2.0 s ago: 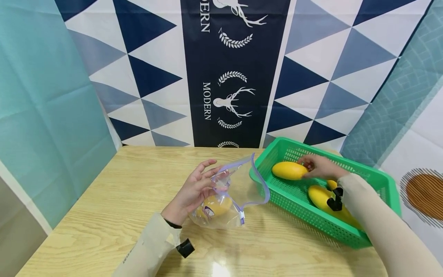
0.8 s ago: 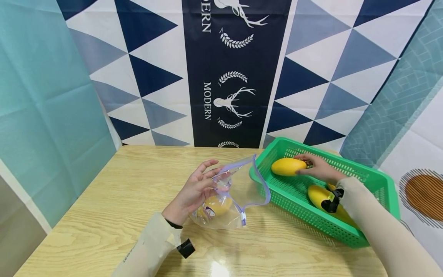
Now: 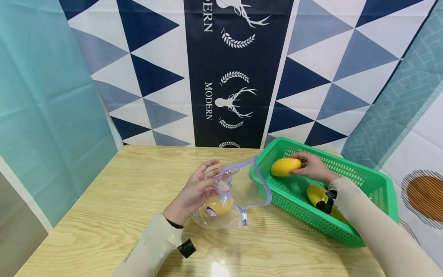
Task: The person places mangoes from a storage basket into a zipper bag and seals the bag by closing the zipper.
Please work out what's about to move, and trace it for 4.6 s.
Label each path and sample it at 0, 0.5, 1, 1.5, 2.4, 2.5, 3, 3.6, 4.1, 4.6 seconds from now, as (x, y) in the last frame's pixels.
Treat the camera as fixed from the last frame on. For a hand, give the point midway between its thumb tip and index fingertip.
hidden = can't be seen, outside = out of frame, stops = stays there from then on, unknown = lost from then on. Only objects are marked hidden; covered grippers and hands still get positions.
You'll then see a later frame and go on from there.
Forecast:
orange-yellow oval mango: (287, 167) (288, 158) (287, 148) (288, 147) (285, 158) (284, 158) (279, 165) (265, 174) (254, 180) (248, 186)
right hand: (296, 165) (300, 156) (300, 146) (303, 145) (303, 157) (303, 158) (299, 165) (284, 174) (271, 180) (261, 185)

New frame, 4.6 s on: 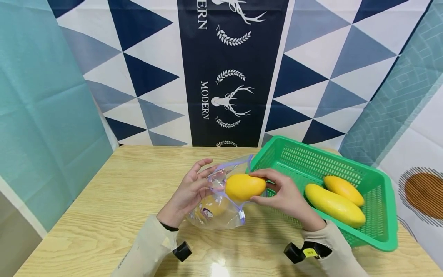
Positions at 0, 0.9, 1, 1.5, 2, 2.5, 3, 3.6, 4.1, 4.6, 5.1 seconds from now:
orange-yellow oval mango: (245, 187) (236, 194) (235, 194) (234, 194) (242, 203) stops
right hand: (258, 186) (247, 195) (246, 195) (250, 191) (253, 191) (262, 186) (268, 184) (276, 181) (292, 183) (307, 181) (319, 178)

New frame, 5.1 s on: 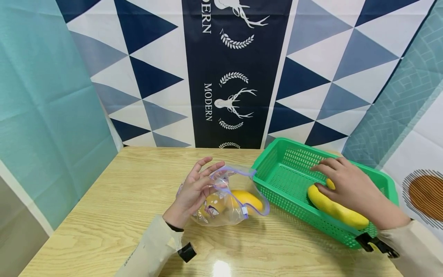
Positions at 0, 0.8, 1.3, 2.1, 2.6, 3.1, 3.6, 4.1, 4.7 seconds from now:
large long yellow mango: (336, 208) (336, 208) (336, 208) (335, 208) (330, 202) (325, 197) (320, 191) (317, 182) (317, 181)
right hand: (321, 179) (327, 178) (327, 188) (330, 200) unknown

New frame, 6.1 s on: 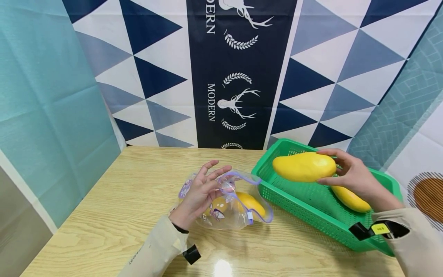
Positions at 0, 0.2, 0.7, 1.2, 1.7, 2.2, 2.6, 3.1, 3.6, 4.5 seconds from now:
large long yellow mango: (305, 167) (302, 167) (296, 169) (290, 178) (282, 192) (273, 195) (265, 196) (255, 197) (245, 200) (225, 211)
right hand: (324, 166) (322, 166) (318, 169) (316, 178) (309, 189) (298, 192) (286, 192) (272, 193) (261, 197) (257, 201)

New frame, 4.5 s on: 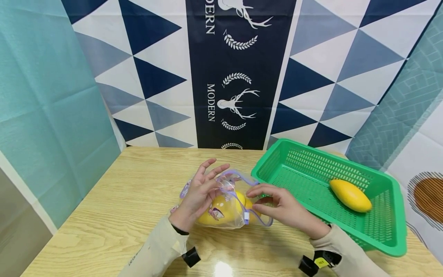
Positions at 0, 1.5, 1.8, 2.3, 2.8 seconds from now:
right hand: (257, 201) (293, 184) (300, 181) (315, 172) (328, 166)

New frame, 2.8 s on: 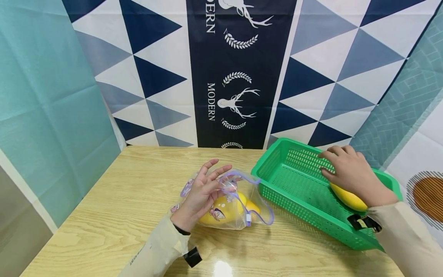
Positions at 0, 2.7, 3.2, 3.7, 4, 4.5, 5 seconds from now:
small orange-yellow mango: (350, 199) hidden hidden hidden (338, 185) stops

